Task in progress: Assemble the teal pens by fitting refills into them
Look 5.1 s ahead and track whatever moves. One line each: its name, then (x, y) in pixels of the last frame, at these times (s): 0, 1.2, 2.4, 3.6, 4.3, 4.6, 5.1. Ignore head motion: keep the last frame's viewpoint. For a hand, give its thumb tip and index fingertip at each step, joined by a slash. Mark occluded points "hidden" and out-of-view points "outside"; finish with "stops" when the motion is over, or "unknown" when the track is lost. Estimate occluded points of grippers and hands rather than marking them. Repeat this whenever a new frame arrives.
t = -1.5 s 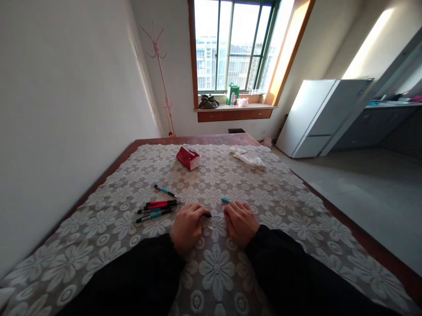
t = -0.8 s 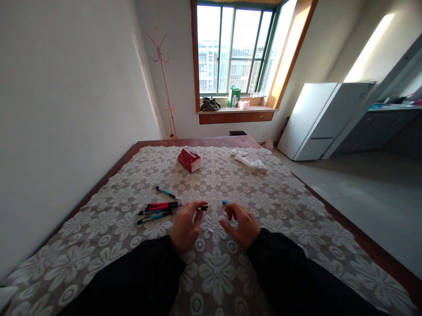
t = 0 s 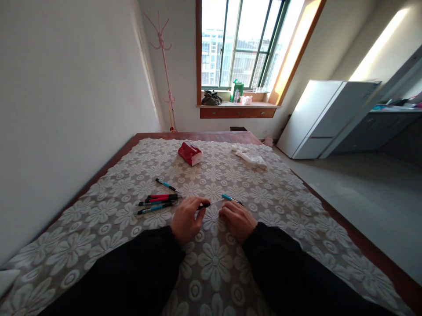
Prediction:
black pen grip section: (204, 205) (207, 210) (208, 209) (208, 212) (209, 213) (210, 214) hidden
left hand: (203, 208)/(209, 204) (205, 213)/(212, 210) (206, 212)/(214, 209) (206, 213)/(215, 209) (207, 218)/(222, 209) (208, 220)/(221, 210) (202, 223)/(224, 209)
right hand: (221, 214)/(219, 217) (226, 204)/(228, 203) (222, 211)/(222, 205) (226, 206)/(228, 198) (226, 206)/(230, 198) (224, 209)/(229, 199) (225, 211)/(226, 200)

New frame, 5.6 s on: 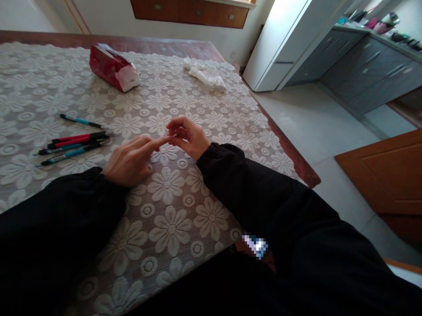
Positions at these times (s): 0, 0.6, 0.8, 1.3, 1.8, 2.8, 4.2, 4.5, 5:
teal pen barrel: hidden hidden hidden (182, 130) (180, 126) (171, 142) stops
black pen grip section: hidden hidden hidden hidden (143, 142) (153, 145) stops
thin pen refill: hidden hidden (175, 137) (170, 134) (166, 132) hidden hidden hidden hidden
left hand: (146, 155)/(169, 138) (144, 158)/(169, 138) (143, 157)/(168, 137) (140, 157)/(166, 135) (139, 157)/(162, 133) (153, 147)/(157, 140) (155, 149)/(159, 142) (154, 147)/(157, 140) (154, 148)/(160, 143)
right hand: (163, 140)/(167, 129) (167, 142)/(165, 132) (168, 143)/(167, 129) (186, 130)/(185, 128) (186, 124)/(182, 123) (176, 139)/(173, 141) (172, 145)/(177, 143) stops

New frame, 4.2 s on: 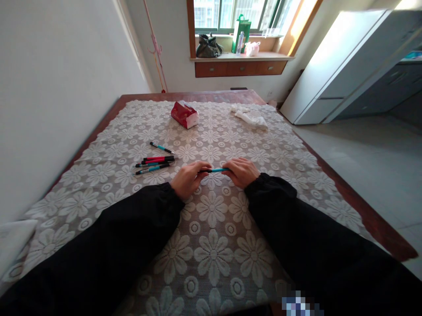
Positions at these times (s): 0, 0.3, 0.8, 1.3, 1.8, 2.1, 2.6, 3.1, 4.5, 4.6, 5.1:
teal pen barrel: (220, 170) (219, 169) (219, 171) (219, 169) (219, 169) (221, 165) (222, 165) (221, 169) (227, 148) (227, 148) (228, 154)
black pen grip section: (206, 171) (205, 170) (206, 171) (204, 170) (204, 169) (206, 166) (208, 166) (207, 169) (215, 152) (215, 152) (218, 157)
teal pen barrel: (158, 146) (158, 146) (158, 146) (158, 146) (158, 146) (158, 146) (158, 146) (158, 146) (162, 148) (161, 148) (184, 150)
black pen grip section: (167, 150) (167, 150) (167, 150) (167, 150) (167, 150) (167, 150) (167, 150) (167, 150) (169, 150) (169, 150) (193, 143)
left hand: (207, 174)/(212, 169) (207, 172)/(210, 167) (207, 173)/(212, 170) (204, 170)/(208, 168) (203, 169)/(209, 168) (201, 162)/(200, 174) (204, 165)/(203, 173) (204, 168)/(204, 171) (162, 150)/(169, 148) (164, 150)/(167, 149) (192, 151)/(193, 143)
right hand: (221, 172)/(223, 171) (221, 170)/(224, 171) (222, 172)/(224, 172) (221, 173)/(221, 169) (223, 170)/(225, 170) (226, 166)/(227, 167) (228, 165)/(229, 168) (226, 168)/(224, 170) (235, 159)/(232, 155) (235, 159)/(231, 153) (234, 158)/(230, 150)

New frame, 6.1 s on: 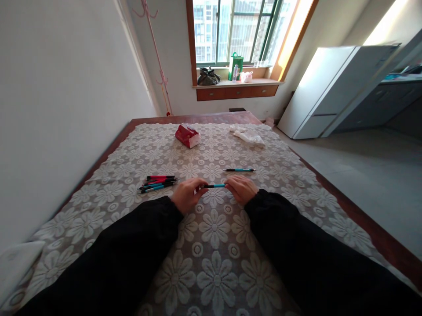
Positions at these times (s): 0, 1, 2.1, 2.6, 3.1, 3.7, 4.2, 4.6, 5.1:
teal pen barrel: (220, 185) (218, 192) (217, 189) (218, 187) (221, 184) (231, 181) (225, 183) (223, 189) (224, 187)
left hand: (207, 190)/(208, 187) (211, 196)/(208, 195) (207, 187)/(205, 194) (208, 188)/(207, 191) (210, 194)/(211, 190) (204, 187)/(208, 187) (205, 190)/(209, 188) (204, 187)/(207, 182) (203, 182)/(201, 178)
right hand: (225, 185)/(225, 188) (223, 190)/(226, 194) (221, 188)/(225, 191) (222, 188)/(225, 189) (225, 184)/(225, 183) (236, 180)/(233, 180) (229, 185)/(224, 183) (228, 190)/(223, 191) (229, 188)/(228, 188)

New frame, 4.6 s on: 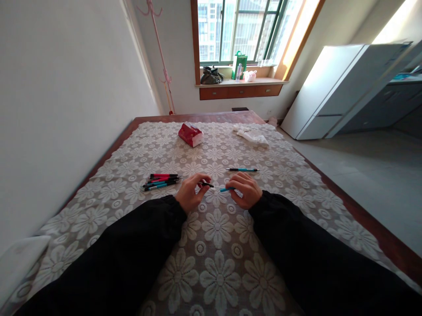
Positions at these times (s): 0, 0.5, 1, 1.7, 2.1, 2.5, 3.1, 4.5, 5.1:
teal pen barrel: (227, 189) (228, 187) (227, 179) (220, 181) stops
black pen grip section: (207, 184) (206, 182) (201, 178) (208, 185) stops
thin pen refill: hidden (216, 188) (214, 194) (216, 206) (220, 193) stops
left hand: (208, 186)/(210, 181) (206, 181)/(205, 177) (201, 178)/(202, 175) (207, 199)/(210, 197) (211, 194)/(212, 195) (210, 193)/(211, 194) (205, 182)/(204, 188) (200, 177)/(195, 186) (201, 177)/(197, 184)
right hand: (231, 189)/(226, 190) (233, 187)/(232, 188) (234, 183)/(228, 181) (220, 212)/(221, 199) (231, 190)/(228, 190) (233, 192)/(229, 192) (232, 192)/(229, 191) (230, 183)/(239, 190) (231, 184)/(239, 192)

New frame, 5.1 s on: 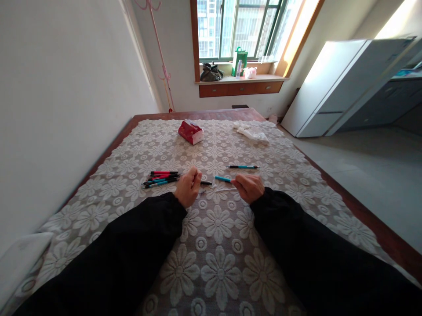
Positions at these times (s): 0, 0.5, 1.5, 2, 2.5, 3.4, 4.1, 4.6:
black pen grip section: (206, 183) (206, 183) (206, 183) (206, 183) (206, 183) (208, 182) (210, 182) (204, 174)
left hand: (201, 174)/(198, 181) (206, 190)/(204, 189) (213, 192)/(212, 192) (211, 192)/(211, 192) (212, 192)/(212, 193) (204, 183)/(210, 178) (207, 185)/(211, 183) (203, 177)/(206, 175)
right hand: (231, 181)/(239, 189) (227, 185)/(226, 187) (228, 190)/(228, 190) (227, 189)/(228, 190) (224, 189)/(226, 190) (229, 185)/(229, 187) (227, 183)/(229, 185) (232, 181)/(223, 176)

